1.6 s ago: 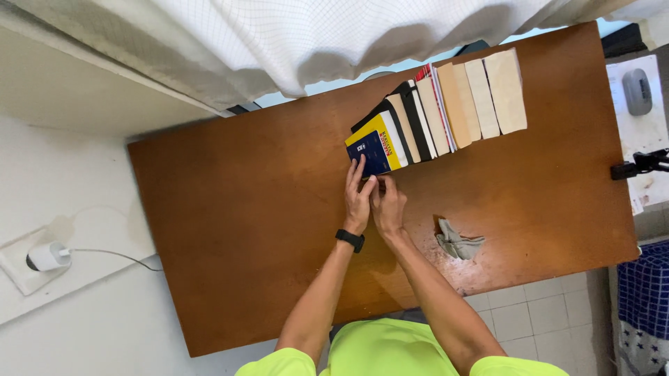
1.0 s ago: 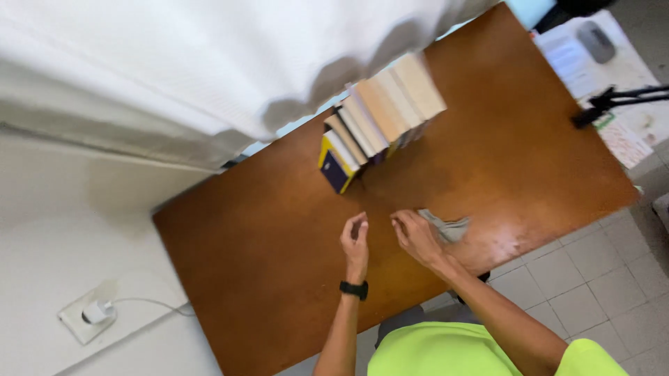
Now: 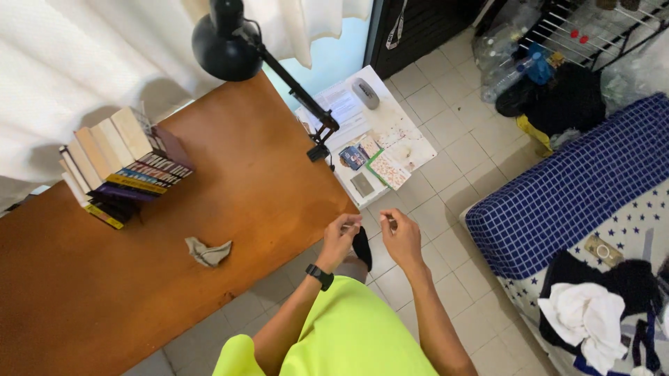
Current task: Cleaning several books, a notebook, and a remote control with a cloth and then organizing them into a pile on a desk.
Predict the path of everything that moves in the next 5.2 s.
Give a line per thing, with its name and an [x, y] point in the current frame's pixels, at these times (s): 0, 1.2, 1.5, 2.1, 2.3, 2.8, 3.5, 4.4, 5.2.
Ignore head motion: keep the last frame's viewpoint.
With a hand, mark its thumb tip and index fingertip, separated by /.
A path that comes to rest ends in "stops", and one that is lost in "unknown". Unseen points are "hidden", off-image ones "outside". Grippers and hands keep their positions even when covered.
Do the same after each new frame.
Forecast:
white spiral-bound desk calendar: [337, 113] [329, 111] [331, 114] [334, 108] [339, 100] [379, 82] [325, 260] [159, 349] [100, 317]
small gray cloth: [208, 253] [208, 253] [208, 253] [208, 253] [208, 253] [208, 253] [208, 253] [193, 247] [1, 324]
left hand: [356, 226]/[359, 219] [335, 134]/[317, 137] [330, 134]/[310, 139] [325, 127]/[313, 136] [329, 114]/[319, 124] [368, 82]/[353, 84] [286, 295]/[286, 276] [150, 374]/[162, 358] [44, 355]/[100, 334]
right hand: [383, 219]/[382, 215] [359, 124]/[359, 115] [354, 123]/[357, 115] [348, 104]/[353, 106] [358, 100]/[362, 103] [411, 105]/[410, 102] [362, 238]/[367, 236] [200, 263]/[197, 248] [9, 341]/[7, 343]

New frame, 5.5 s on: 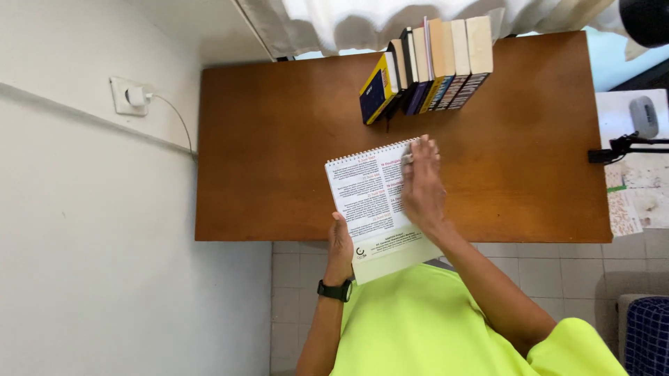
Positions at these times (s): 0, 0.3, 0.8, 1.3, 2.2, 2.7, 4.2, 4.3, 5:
white spiral-bound desk calendar: [384, 209] [395, 196] [393, 184] [425, 200] [428, 218] [468, 212] [391, 177] [387, 183] [418, 202]
small gray cloth: [411, 157] [409, 190] [418, 199] [391, 147] [443, 142] [413, 143] [413, 215] [399, 238] [438, 145]
left hand: [337, 215]/[366, 204] [342, 208]/[371, 192] [340, 200]/[363, 181] [379, 211]/[391, 222] [410, 231]/[411, 225] [431, 236]/[432, 202] [404, 206]/[390, 175] [370, 208]/[387, 198] [374, 214]/[406, 198]
right hand: [403, 169]/[402, 147] [413, 208]/[407, 186] [421, 226]/[404, 206] [402, 168]/[391, 147] [445, 142]/[443, 145] [419, 139]/[425, 150] [421, 222]/[411, 203] [417, 237]/[387, 235] [440, 156]/[448, 126]

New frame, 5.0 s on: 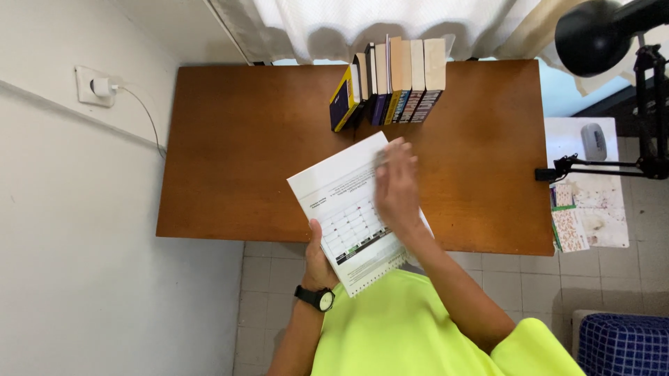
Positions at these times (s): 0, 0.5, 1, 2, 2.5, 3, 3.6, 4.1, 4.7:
white spiral-bound desk calendar: [359, 212] [349, 201] [354, 210] [392, 211] [368, 209] [345, 185] [351, 182] [368, 200] [365, 186]
small gray cloth: [384, 159] [350, 192] [413, 145] [376, 186] [461, 148] [425, 153] [371, 204] [420, 135] [360, 185]
left hand: [314, 221]/[350, 208] [302, 214]/[333, 196] [309, 217]/[340, 207] [360, 211]/[342, 174] [342, 204]/[340, 200] [315, 192]/[317, 185] [306, 192]/[316, 185] [320, 199]/[329, 198] [312, 206]/[349, 194]
right hand: [381, 169]/[389, 141] [348, 213]/[340, 195] [398, 157]/[393, 153] [379, 207]/[373, 188] [445, 160]/[433, 163] [409, 176]/[413, 151] [364, 232]/[351, 211] [391, 161]/[384, 154] [347, 241]/[345, 204]

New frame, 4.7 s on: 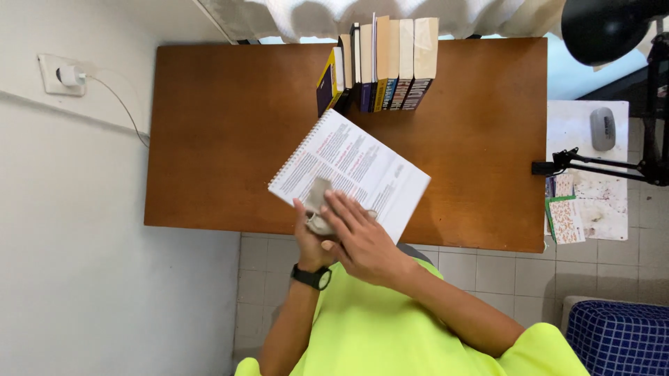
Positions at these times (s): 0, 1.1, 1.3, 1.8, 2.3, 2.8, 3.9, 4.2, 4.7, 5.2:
white spiral-bound desk calendar: [350, 180] [331, 190] [343, 196] [367, 203] [381, 211] [383, 208] [389, 186] [374, 176] [285, 175] [231, 124]
small gray cloth: [320, 206] [410, 174] [415, 178] stops
left hand: [294, 203]/[335, 187] [294, 193]/[314, 177] [298, 198]/[322, 184] [343, 188]/[353, 184] [361, 186]/[374, 184] [363, 186]/[372, 180] [345, 187]/[353, 182] [313, 194]/[334, 191] [234, 194]/[240, 189] [192, 138]/[193, 137]
right hand: [328, 242]/[325, 204] [406, 190]/[402, 177] [414, 165]/[408, 159] [406, 200]/[393, 180] [421, 222]/[406, 191] [427, 226]/[414, 196] [444, 196]/[435, 179] [431, 188]/[419, 171] [312, 155]/[304, 146] [237, 82]/[225, 90]

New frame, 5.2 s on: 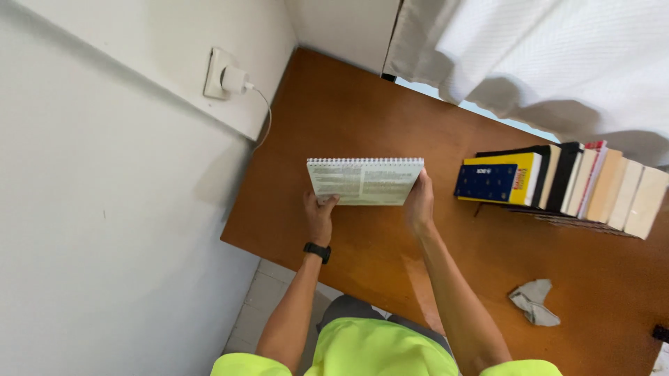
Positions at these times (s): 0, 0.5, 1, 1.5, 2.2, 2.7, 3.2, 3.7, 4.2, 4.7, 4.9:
white spiral-bound desk calendar: [365, 181] [354, 139] [353, 131] [353, 129] [353, 127] [336, 123] stops
left hand: [334, 194]/[329, 187] [333, 156]/[324, 149] [330, 146]/[318, 140] [330, 145]/[319, 138] [332, 140]/[320, 135] [343, 177]/[328, 163] [498, 327]/[492, 309] outside outside outside outside
right hand: [423, 169]/[401, 167] [400, 127]/[386, 121] [380, 147]/[387, 135] [376, 144]/[387, 131] [375, 142]/[392, 127] [390, 187]/[405, 170] [540, 368]/[548, 354] outside outside outside outside

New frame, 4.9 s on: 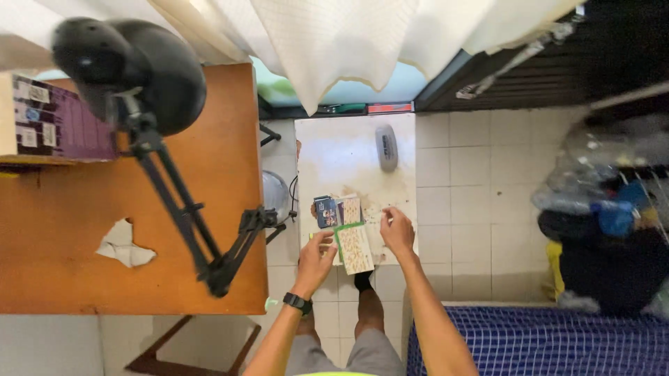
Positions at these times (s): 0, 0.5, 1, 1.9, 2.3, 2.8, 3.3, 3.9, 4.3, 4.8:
small gray cloth: [124, 245] [124, 245] [124, 245] [124, 245] [124, 245] [104, 231] outside outside outside outside
gray oblong glasses case: [387, 147] [373, 145] [375, 162] outside outside outside outside outside outside outside
left hand: [336, 245]/[332, 233] [360, 207]/[355, 196] [361, 201]/[354, 193] outside outside outside outside outside outside outside
right hand: [382, 215]/[382, 211] [361, 163]/[385, 150] [365, 179]/[386, 170] outside outside/[55, 355] [77, 268]/[73, 255] outside outside outside outside

